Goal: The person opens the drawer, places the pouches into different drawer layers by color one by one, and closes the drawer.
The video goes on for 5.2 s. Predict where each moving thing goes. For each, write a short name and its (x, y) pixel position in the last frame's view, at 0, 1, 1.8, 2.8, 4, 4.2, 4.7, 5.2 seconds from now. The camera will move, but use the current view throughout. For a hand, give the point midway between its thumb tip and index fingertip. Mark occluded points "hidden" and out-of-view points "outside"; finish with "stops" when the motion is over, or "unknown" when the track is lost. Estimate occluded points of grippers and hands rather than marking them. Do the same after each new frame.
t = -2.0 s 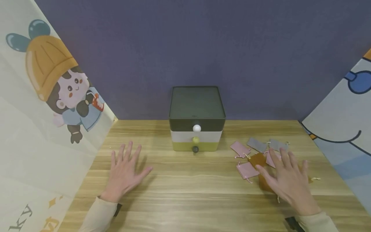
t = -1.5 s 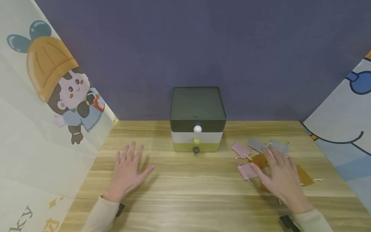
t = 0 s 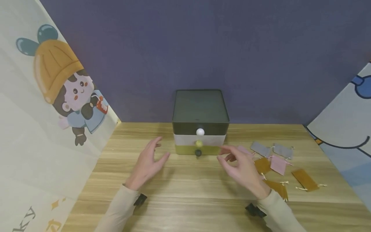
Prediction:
left hand: (166, 146) (176, 130) (176, 131) (176, 131) (176, 132) (175, 131) (172, 125) (172, 122)
right hand: (221, 154) (208, 142) (200, 135) (201, 135) (201, 138) (201, 139) (201, 141) (201, 143)

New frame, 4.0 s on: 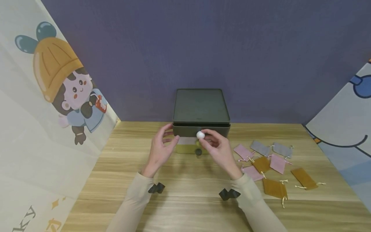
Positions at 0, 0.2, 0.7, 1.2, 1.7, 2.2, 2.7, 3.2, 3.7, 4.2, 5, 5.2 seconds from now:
dark green drawer with white knob: (201, 130) (201, 131) (201, 132) (201, 134) (201, 137) (202, 139) (202, 141) stops
left hand: (177, 131) (176, 131) (173, 124) stops
right hand: (202, 137) (202, 138) (202, 140) (202, 142) (202, 147) (203, 153) (202, 157) (203, 158) (207, 161) (234, 151) (250, 140) (246, 145)

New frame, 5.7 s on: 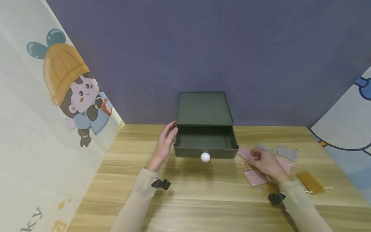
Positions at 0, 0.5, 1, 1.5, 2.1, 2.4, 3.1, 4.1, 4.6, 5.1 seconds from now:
pink drawstring pouch: (246, 154) (246, 154) (245, 155) (245, 155) (248, 156) (248, 154) (249, 151) (249, 148) (250, 147) (251, 145)
right hand: (251, 158) (251, 159) (251, 161) (251, 161) (253, 158) (253, 157) (256, 154) (258, 151) (258, 149) (260, 146)

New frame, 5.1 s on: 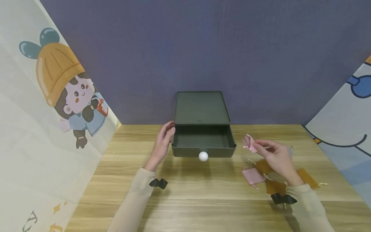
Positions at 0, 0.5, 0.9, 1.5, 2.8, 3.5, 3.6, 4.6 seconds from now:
pink drawstring pouch: (249, 143) (249, 141) (248, 141) (245, 141) (222, 131) (212, 132) (210, 132) (206, 134)
right hand: (257, 145) (257, 144) (256, 143) (255, 143) (229, 132) (217, 132) (215, 132) (210, 133)

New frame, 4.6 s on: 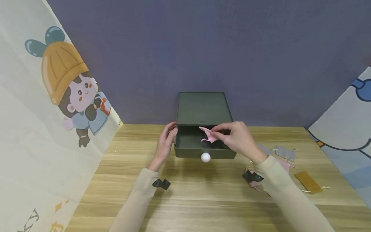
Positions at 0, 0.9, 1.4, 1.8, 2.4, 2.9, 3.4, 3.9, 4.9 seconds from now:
right hand: (213, 134) (216, 133) (224, 131) (232, 131) (244, 140) (252, 154) (253, 167) (256, 172) (260, 181)

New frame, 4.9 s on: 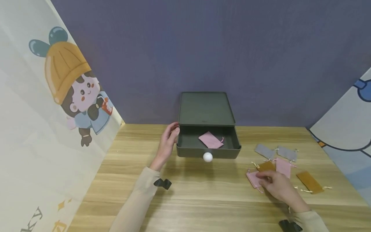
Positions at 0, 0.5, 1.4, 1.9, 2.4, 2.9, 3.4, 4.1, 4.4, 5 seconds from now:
pink drawstring pouch: (255, 180) (255, 180) (253, 179) (252, 173) (250, 169) (253, 169) (254, 166) (267, 153) (267, 151) (267, 147)
right hand: (261, 181) (261, 181) (258, 182) (258, 176) (257, 175) (259, 173) (260, 169) (275, 157) (274, 154) (273, 151)

